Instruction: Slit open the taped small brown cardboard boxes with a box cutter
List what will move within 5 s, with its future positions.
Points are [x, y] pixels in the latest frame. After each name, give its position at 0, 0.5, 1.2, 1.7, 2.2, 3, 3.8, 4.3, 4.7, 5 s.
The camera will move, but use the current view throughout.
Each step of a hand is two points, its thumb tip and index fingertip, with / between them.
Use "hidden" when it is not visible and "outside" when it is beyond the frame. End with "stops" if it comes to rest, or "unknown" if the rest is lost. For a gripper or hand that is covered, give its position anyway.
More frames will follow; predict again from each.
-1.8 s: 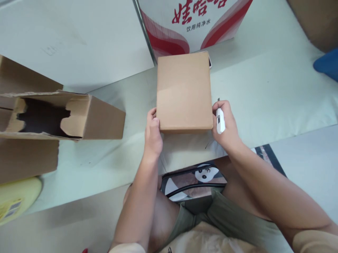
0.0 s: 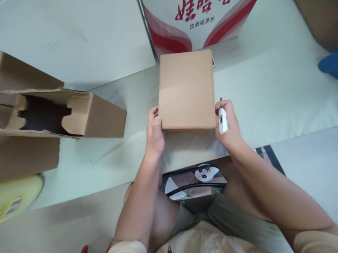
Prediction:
small brown cardboard box: [187, 91] [186, 92] [187, 92] [186, 92] [185, 92] [182, 91] [180, 90] [179, 88] [180, 86] [175, 89]
white box cutter: [222, 119] [222, 119] [222, 119] [222, 119] [224, 120] [228, 118] [223, 128] [222, 131] [221, 129] [216, 134]
left hand: [157, 114]/[162, 109] [156, 114]/[160, 109] [157, 114]/[161, 108] [156, 113]/[161, 108] [155, 113]/[160, 108] [147, 112]/[151, 109] [150, 112]/[169, 108] [155, 120]/[149, 103] [159, 128]/[150, 102] [142, 123]/[146, 107]
right hand: [208, 114]/[215, 111] [208, 115]/[215, 111] [208, 115]/[215, 112] [207, 114]/[215, 112] [208, 112]/[217, 111] [209, 112]/[220, 110] [207, 119]/[218, 115] [204, 123]/[212, 118] [202, 123]/[211, 116] [199, 128]/[206, 122]

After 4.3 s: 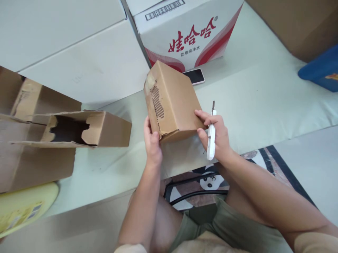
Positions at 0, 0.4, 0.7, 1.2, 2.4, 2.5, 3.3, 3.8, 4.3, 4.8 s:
white box cutter: [212, 136] [211, 135] [206, 140] [207, 138] [209, 132] [209, 133] [210, 130] [208, 129] [208, 130] [205, 130]
left hand: [154, 130]/[150, 116] [157, 136]/[150, 116] [144, 133]/[148, 120] [144, 133]/[147, 119] [146, 132]/[148, 119] [145, 132]/[149, 119] [160, 136]/[148, 120] [156, 133]/[150, 120] [152, 129]/[149, 120] [145, 129]/[147, 117]

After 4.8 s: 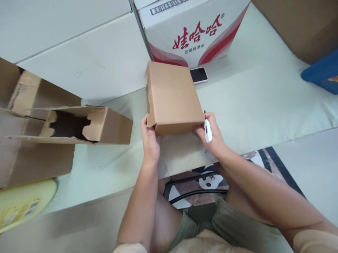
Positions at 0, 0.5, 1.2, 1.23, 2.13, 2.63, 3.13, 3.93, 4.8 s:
small brown cardboard box: [174, 98] [173, 99] [173, 99] [173, 99] [174, 99] [173, 99] [179, 99] [179, 99] [182, 97]
right hand: [195, 129]/[202, 123] [194, 129]/[201, 123] [194, 130]/[201, 124] [194, 130]/[201, 124] [193, 132]/[199, 124] [192, 133]/[198, 125] [193, 130]/[202, 121] [194, 128]/[207, 120] [196, 125]/[212, 120]

